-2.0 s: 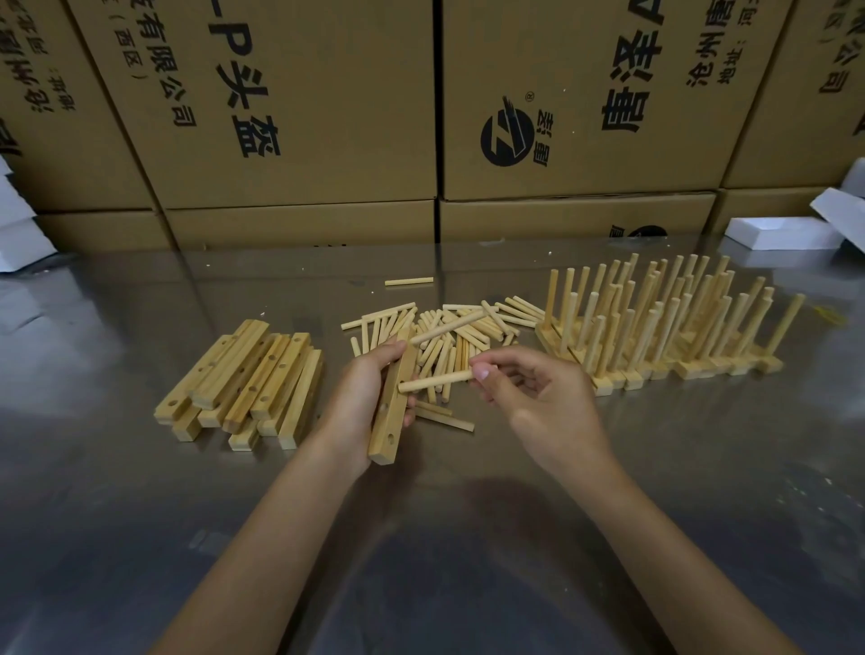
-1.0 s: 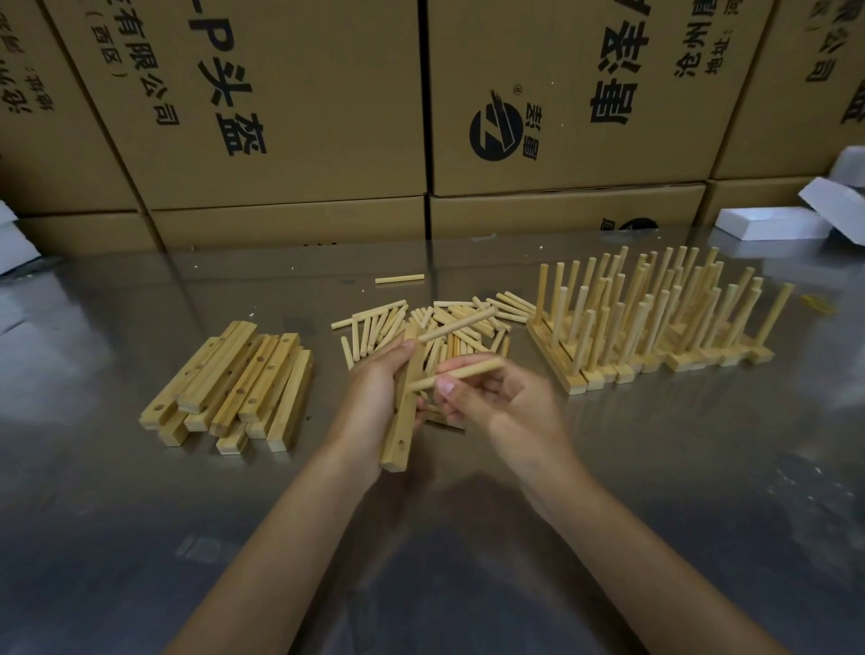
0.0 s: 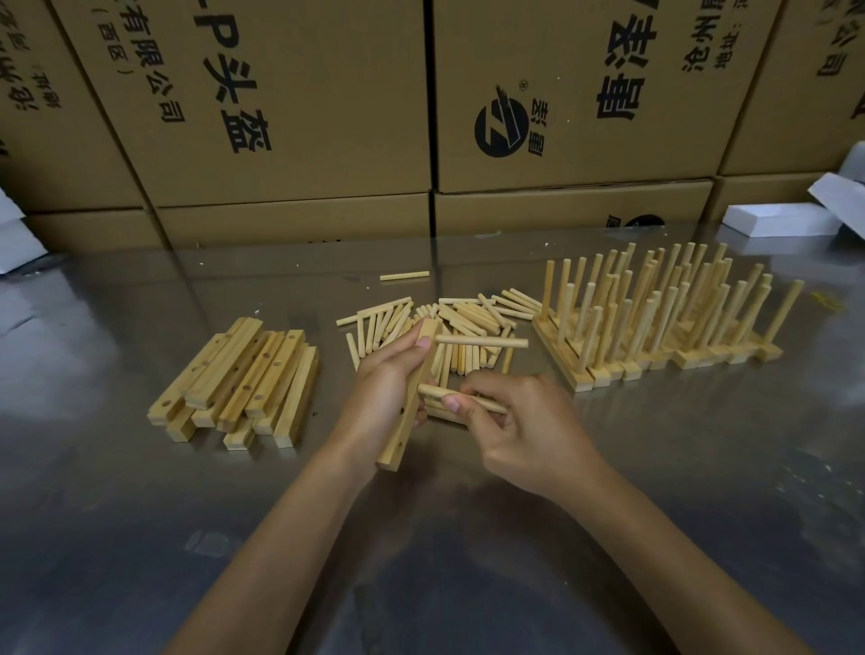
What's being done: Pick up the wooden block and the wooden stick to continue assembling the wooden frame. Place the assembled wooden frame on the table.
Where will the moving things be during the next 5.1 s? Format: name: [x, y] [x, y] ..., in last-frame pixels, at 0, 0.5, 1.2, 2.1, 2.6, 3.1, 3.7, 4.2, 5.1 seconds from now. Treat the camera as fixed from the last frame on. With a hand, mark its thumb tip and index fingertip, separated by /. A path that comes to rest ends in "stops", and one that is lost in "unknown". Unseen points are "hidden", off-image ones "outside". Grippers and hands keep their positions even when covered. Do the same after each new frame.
wooden block with three holes: [409, 396] [414, 402] [408, 394] [363, 381] [378, 385] [400, 359] [544, 356] stops
wooden block with three holes: [276, 373] [276, 373] [276, 373] [276, 373] [276, 373] [276, 373] [276, 373] [283, 355] [312, 354]
thin wooden dowel: [481, 340] [487, 353] [474, 331] [399, 305] [417, 312] [419, 282] [536, 295] stops
thin wooden dowel: [464, 400] [467, 407] [469, 382] [403, 339] [422, 355] [440, 325] [548, 317] stops
thin wooden dowel: hidden hidden hidden [412, 408] [425, 410] [468, 378] [568, 345] stops
thin wooden dowel: [441, 415] [441, 415] [441, 415] [441, 415] [441, 415] [441, 415] [441, 415] [441, 415] [414, 402]
left hand: [425, 337]/[439, 317] [436, 346]/[446, 324] [418, 335]/[431, 318] [360, 334]/[383, 332] [368, 334]/[380, 322] [385, 325]/[383, 305] [377, 343]/[390, 325] [281, 359]/[258, 339] [316, 362]/[313, 320]
right hand: [447, 396]/[454, 415] [445, 399]/[456, 433] [446, 403]/[444, 408] [449, 403]/[426, 400] [439, 398]/[434, 409] [413, 419]/[428, 424] [553, 384]/[572, 400] [494, 402]/[523, 440] [441, 409]/[433, 391]

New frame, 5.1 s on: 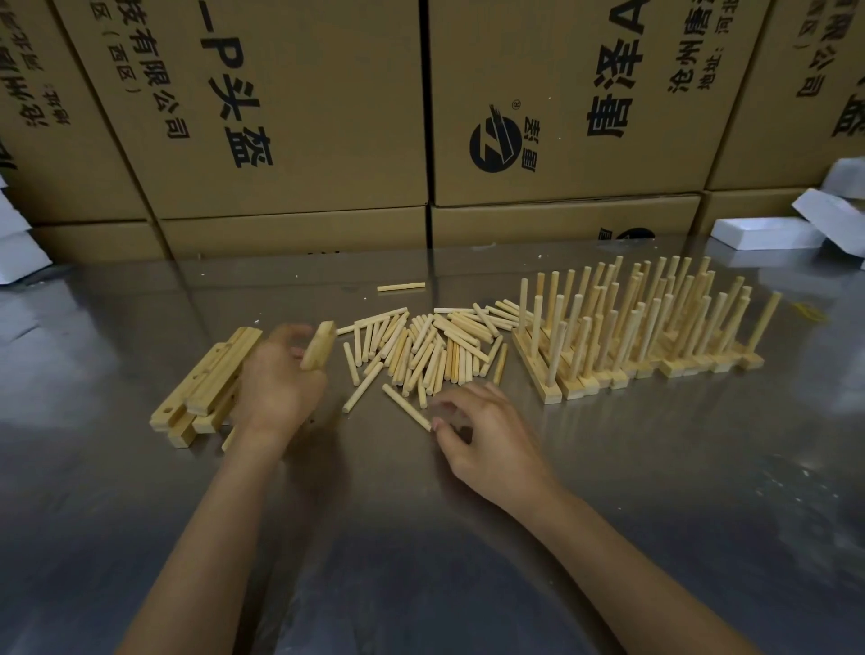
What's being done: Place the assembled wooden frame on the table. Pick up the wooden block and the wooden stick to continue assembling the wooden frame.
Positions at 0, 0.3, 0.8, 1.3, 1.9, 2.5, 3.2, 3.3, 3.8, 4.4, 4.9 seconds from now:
wooden block with three holes: [309, 362] [387, 369] [373, 389] [395, 414] [398, 423] [402, 429] [334, 393] [337, 394] [375, 406] [404, 419] [392, 413]
thin wooden dowel: [407, 408] [418, 425] [430, 435] [457, 372] [473, 387] [475, 393] [371, 321] [375, 322] [427, 333] [470, 363] [441, 346]
thin wooden dowel: hidden hidden hidden hidden hidden hidden [451, 384] [465, 408] [420, 406] [453, 413] [441, 391]
left hand: [313, 370]/[311, 329] [401, 367]/[401, 345] [381, 335]/[409, 360] [418, 362]/[445, 347] [429, 372]/[449, 349] [430, 377]/[454, 360] [331, 348]/[352, 346] [333, 348]/[355, 347] [380, 347]/[403, 355] [415, 354]/[439, 372] [387, 354]/[408, 353]
right hand: [434, 415]/[426, 398] [419, 431]/[400, 398] [445, 429]/[439, 429] [480, 386]/[453, 368] [479, 389]/[458, 382] [478, 392]/[460, 397] [435, 415]/[431, 399] [443, 413]/[450, 398] [441, 417]/[424, 409] [443, 414]/[439, 429] [431, 403]/[435, 391]

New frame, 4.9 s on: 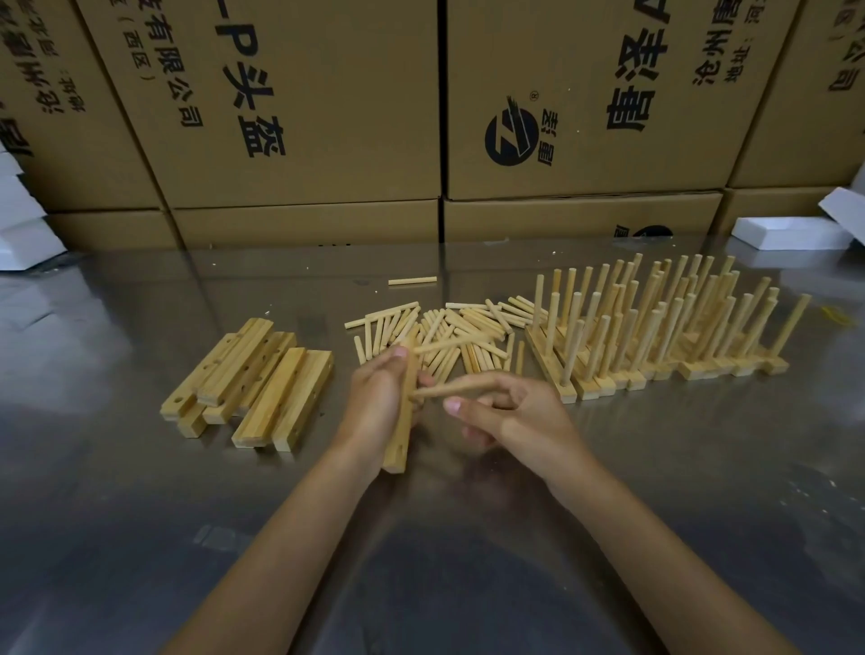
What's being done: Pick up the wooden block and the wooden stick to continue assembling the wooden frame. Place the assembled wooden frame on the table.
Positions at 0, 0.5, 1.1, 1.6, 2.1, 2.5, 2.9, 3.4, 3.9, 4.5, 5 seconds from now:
wooden block with three holes: [403, 409] [368, 390] [380, 394] [386, 394] [384, 385] [432, 358] [535, 370] [534, 371] [534, 367] stops
wooden block with three holes: [303, 398] [303, 398] [303, 398] [303, 398] [303, 398] [303, 398] [303, 398] [303, 398] [309, 389] [316, 365] [380, 390]
thin wooden dowel: [454, 342] [395, 312] [416, 319] [429, 325] [425, 317] [433, 284] [523, 306] stops
thin wooden dowel: [454, 388] [403, 348] [420, 356] [433, 368] [430, 364] [465, 316] [538, 331] stops
thin wooden dowel: hidden [470, 392] [432, 426] [433, 426] [436, 422] [504, 353] [554, 360] [549, 363] stops
thin wooden dowel: hidden hidden hidden hidden hidden hidden hidden hidden hidden [458, 373] [488, 380]
left hand: [399, 349]/[421, 348] [350, 343]/[371, 339] [371, 342]/[404, 355] [375, 335]/[402, 346] [367, 327]/[399, 343] [403, 339]/[417, 332] [423, 356]/[429, 338] [389, 353]/[403, 338] [336, 383]/[324, 371] [331, 341]/[313, 334] [402, 348]/[408, 329]
right hand: [444, 400]/[448, 388] [446, 405]/[450, 378] [429, 421]/[407, 424] [436, 424]/[414, 428] [419, 419]/[404, 404] [452, 390]/[477, 408] [539, 397]/[556, 403] [522, 394]/[554, 413] [490, 412]/[528, 450] [431, 403]/[443, 405] [491, 388]/[488, 382]

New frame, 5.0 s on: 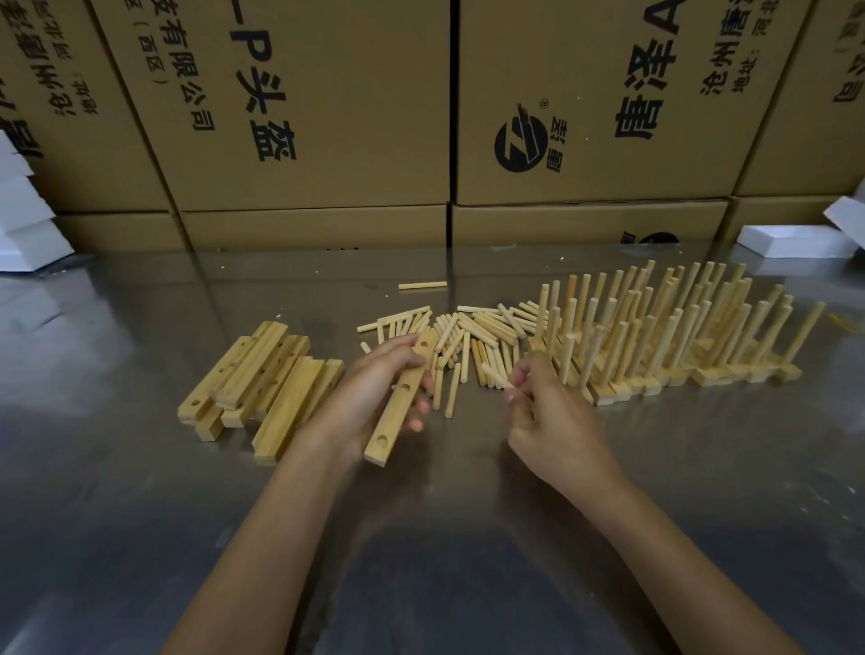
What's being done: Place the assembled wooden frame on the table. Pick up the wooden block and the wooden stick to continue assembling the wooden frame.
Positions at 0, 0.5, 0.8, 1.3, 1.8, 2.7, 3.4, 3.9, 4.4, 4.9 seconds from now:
wooden block with three holes: [403, 394] [434, 417] [442, 422] [412, 408] [402, 397] [421, 409] [431, 419] [413, 407] [381, 395] [391, 393]
thin wooden dowel: [508, 385] [507, 382] [515, 390] [471, 343] [440, 327] [472, 339] [490, 359] [462, 343] [419, 325] [429, 321]
thin wooden dowel: hidden hidden hidden hidden [532, 389] [460, 394] [479, 400] [463, 380] [418, 356] [429, 352]
thin wooden dowel: hidden hidden hidden hidden hidden hidden hidden hidden [475, 414] [454, 416]
left hand: [422, 353]/[428, 333] [468, 361]/[479, 346] [482, 372]/[490, 349] [435, 356]/[444, 349] [419, 356]/[437, 364] [444, 359]/[455, 370] [448, 364]/[460, 364] [420, 352]/[435, 349] [387, 346]/[403, 353] [395, 344]/[412, 344]
right hand: [511, 393]/[508, 387] [493, 380]/[487, 379] [500, 380]/[487, 390] [492, 377]/[510, 357] [515, 398]/[547, 413] [474, 401]/[448, 380] [482, 399]/[464, 396] [465, 392]/[491, 362] [468, 422]/[474, 418] [465, 418]/[440, 419]

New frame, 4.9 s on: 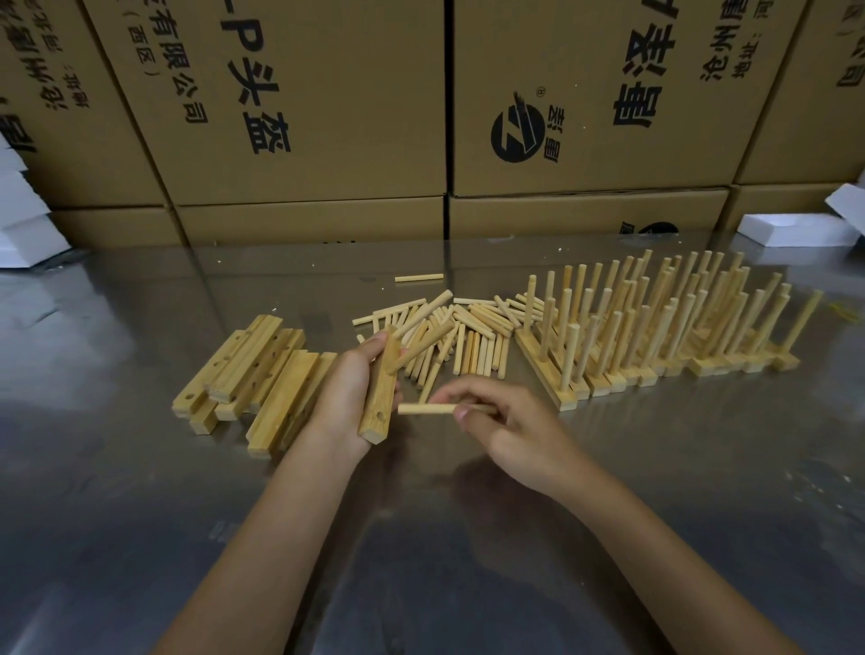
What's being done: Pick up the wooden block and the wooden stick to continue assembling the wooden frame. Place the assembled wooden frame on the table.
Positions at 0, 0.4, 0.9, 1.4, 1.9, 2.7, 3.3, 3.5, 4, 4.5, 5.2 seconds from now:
wooden block with three holes: [383, 385] [389, 387] [401, 392] [399, 386] [486, 357] [531, 365] [528, 374] stops
wooden block with three holes: [283, 402] [283, 402] [283, 402] [283, 402] [283, 402] [293, 397] [327, 392] [329, 394] [378, 377] [381, 390] [410, 418]
thin wooden dowel: [422, 313] [431, 317] [440, 325] [426, 307] [492, 293] [524, 314] stops
thin wooden dowel: [422, 344] [432, 351] [447, 363] [436, 346] [507, 326] [536, 338] stops
thin wooden dowel: [445, 408] [433, 412] [439, 422] [449, 399] [528, 366] [551, 365] stops
thin wooden dowel: hidden hidden hidden hidden hidden [429, 384] [429, 384] [429, 384] [448, 400] [468, 389] [491, 379]
left hand: [387, 336]/[404, 336] [391, 334]/[406, 333] [397, 338]/[412, 331] [384, 330]/[398, 323] [430, 347]/[415, 323] [332, 375]/[312, 355] [351, 361]/[324, 359] [361, 370]/[333, 373] [364, 335]/[379, 327] [398, 339]/[426, 347] [444, 356]/[464, 374]
right hand: [457, 410]/[431, 410] [426, 415]/[412, 409] [434, 419]/[426, 433] [421, 404]/[437, 393] [483, 399]/[504, 413] [491, 410]/[530, 451] [472, 412]/[503, 448] [460, 407]/[461, 411] [434, 420]/[439, 411] [475, 397]/[475, 396] [489, 381]/[476, 382]

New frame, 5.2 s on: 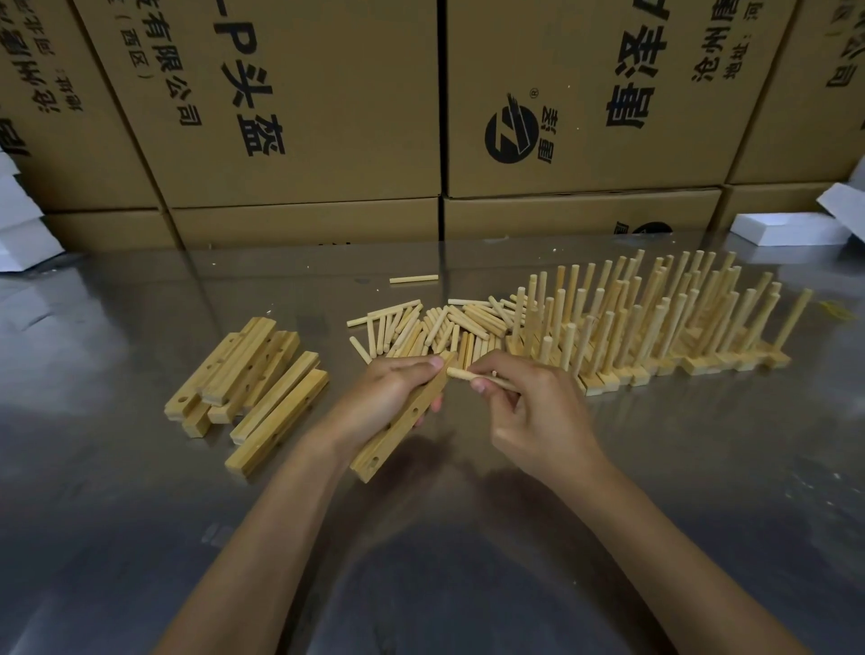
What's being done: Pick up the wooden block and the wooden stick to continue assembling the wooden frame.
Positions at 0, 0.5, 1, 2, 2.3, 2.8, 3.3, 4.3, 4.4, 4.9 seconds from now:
wooden block with three holes: [403, 420] [406, 425] [421, 403] [323, 378] [336, 381] [381, 402] stops
thin wooden dowel: [484, 380] [486, 391] [498, 372] [369, 308] [384, 313] [424, 325] [450, 346] [457, 357] stops
thin wooden dowel: hidden hidden hidden [418, 403] [447, 410] [430, 395] [433, 404] stops
left hand: [438, 357]/[458, 375] [445, 364]/[465, 368] [464, 361]/[471, 330] [331, 328]/[355, 339] [347, 333]/[370, 352] [379, 353]/[412, 359] [394, 356]/[418, 363] [400, 359]/[422, 359] [401, 360]/[417, 360] [398, 359]/[409, 357]
right hand: [482, 382]/[469, 383] [485, 391]/[471, 395] [487, 367]/[479, 363] [431, 408]/[433, 402] [431, 412]/[440, 407] [431, 402]/[408, 390] [431, 403]/[409, 408] [426, 404]/[405, 418] [427, 401]/[407, 420] [421, 397]/[410, 405]

